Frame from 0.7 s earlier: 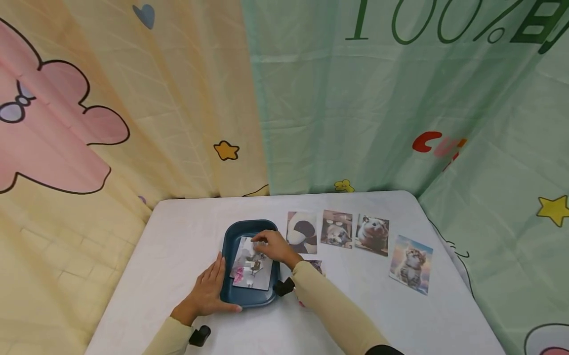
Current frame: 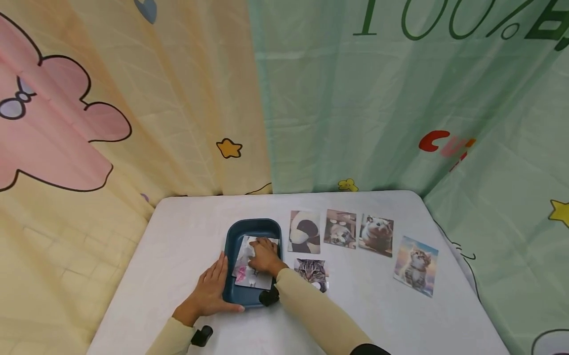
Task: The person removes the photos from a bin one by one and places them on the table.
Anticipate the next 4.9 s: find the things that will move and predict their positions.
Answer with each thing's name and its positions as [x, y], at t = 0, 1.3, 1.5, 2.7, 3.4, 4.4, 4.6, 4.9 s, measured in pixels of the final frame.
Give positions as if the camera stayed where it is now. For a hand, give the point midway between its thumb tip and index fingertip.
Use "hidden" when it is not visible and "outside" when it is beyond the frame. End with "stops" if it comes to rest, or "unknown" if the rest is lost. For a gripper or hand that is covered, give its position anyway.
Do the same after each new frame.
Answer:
gray cat photo with pink patch: [255, 263] [256, 277] [257, 277] [290, 261] [354, 275] [353, 283] stops
right hand: [247, 253] [252, 255] [253, 252] [298, 232] [352, 246] [332, 247] [315, 246] [290, 246]

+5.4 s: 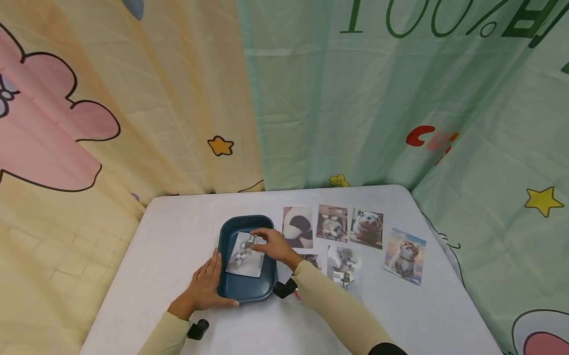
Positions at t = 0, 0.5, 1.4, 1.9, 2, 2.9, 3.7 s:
white kitten photo: [246, 254] [245, 254] [244, 276] [245, 273] [247, 269] [289, 255] [371, 283]
right hand: [247, 241] [240, 244] [237, 260] [244, 253] [246, 251] [292, 235] [372, 260]

